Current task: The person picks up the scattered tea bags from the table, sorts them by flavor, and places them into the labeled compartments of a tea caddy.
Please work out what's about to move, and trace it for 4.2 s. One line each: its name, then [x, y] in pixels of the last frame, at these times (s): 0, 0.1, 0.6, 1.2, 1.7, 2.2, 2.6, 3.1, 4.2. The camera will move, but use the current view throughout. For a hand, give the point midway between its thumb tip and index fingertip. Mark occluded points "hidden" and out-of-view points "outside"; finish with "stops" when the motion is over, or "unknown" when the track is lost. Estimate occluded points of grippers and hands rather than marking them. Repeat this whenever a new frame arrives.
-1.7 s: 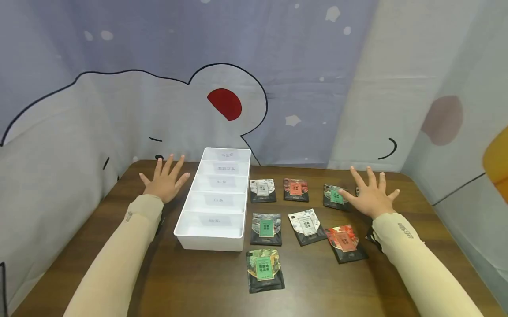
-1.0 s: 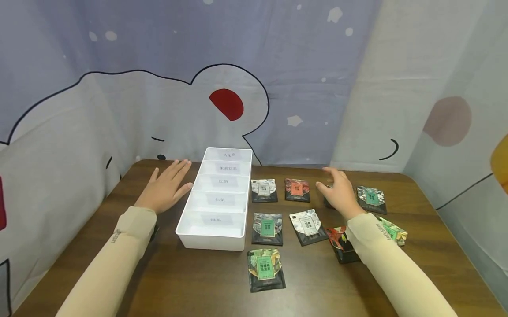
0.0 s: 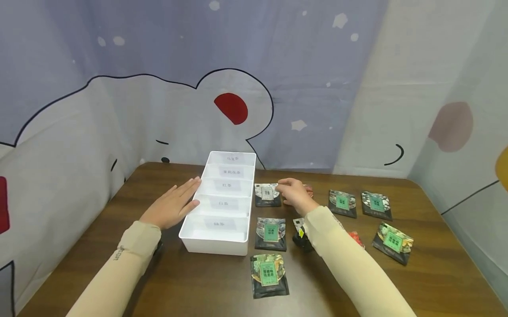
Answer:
white and black tea bag: [268, 195] [268, 195] [266, 194] [265, 190] [267, 189] [269, 183] [272, 181] [264, 180] [232, 197]
right hand: [274, 184] [272, 184] [273, 183] [271, 185] [274, 184] [276, 183] [281, 181] [273, 180] [244, 195]

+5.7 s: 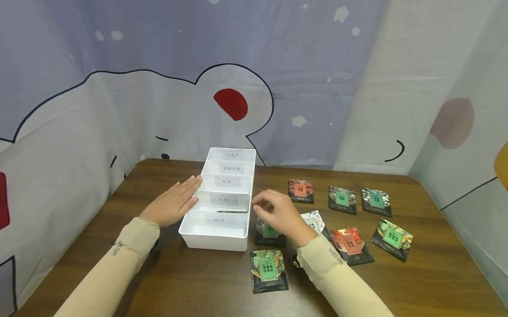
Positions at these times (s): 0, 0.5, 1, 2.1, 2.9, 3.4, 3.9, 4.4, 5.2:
red and black tea bag: [301, 191] [301, 191] [301, 191] [301, 191] [298, 191] [296, 189] [290, 183] [281, 173] [254, 164]
right hand: [251, 205] [274, 191] [296, 181] [301, 191] [303, 191] [300, 185] [297, 179] [291, 172] [266, 166]

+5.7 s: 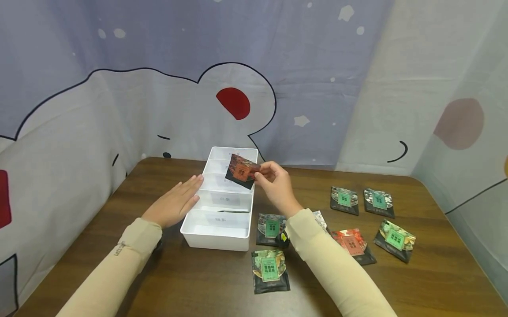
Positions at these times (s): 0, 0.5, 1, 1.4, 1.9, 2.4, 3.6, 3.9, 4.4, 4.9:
red and black tea bag: [242, 171] [237, 184] [235, 189] stops
dark gray tea bag with green label: [271, 229] [271, 229] [271, 229] [271, 229] [271, 229] [271, 229] [272, 229] [270, 230] [269, 229] [271, 218]
right hand: [254, 173] [249, 183] [248, 191] [248, 192] [254, 193] [270, 199] [280, 214] [279, 215] [275, 217] [280, 209]

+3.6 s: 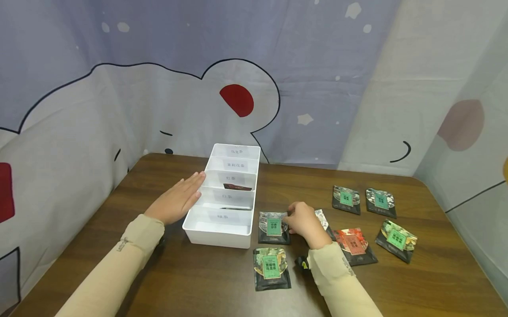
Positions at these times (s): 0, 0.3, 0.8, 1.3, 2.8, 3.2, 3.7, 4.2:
dark gray tea bag with green label: [274, 227] [272, 228] [270, 227] [273, 216] [261, 192] [243, 199] [234, 216] [232, 226]
right hand: [282, 213] [281, 213] [277, 215] [282, 207] [277, 189] [260, 198] [248, 210] [247, 221]

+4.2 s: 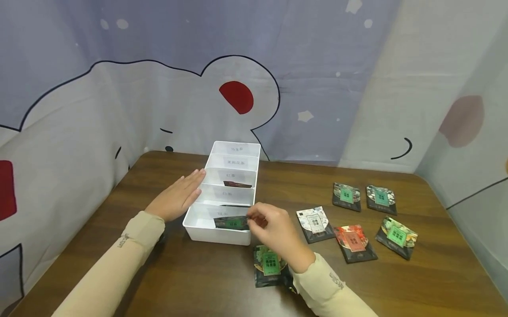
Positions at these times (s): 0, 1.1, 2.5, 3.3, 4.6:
yellow-green and black tea bag: [271, 265] [271, 265] [272, 264] [275, 256] [277, 217]
right hand: [247, 218] [257, 230] [273, 255] [275, 244] [283, 205]

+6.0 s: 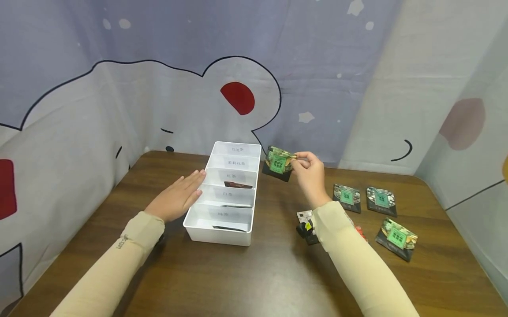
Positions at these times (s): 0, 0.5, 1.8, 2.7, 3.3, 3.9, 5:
yellow-green and black tea bag: [279, 164] [266, 155] [247, 150] [245, 155] stops
right hand: [289, 158] [275, 149] [258, 148] [255, 157] [263, 160] [283, 178] [314, 209]

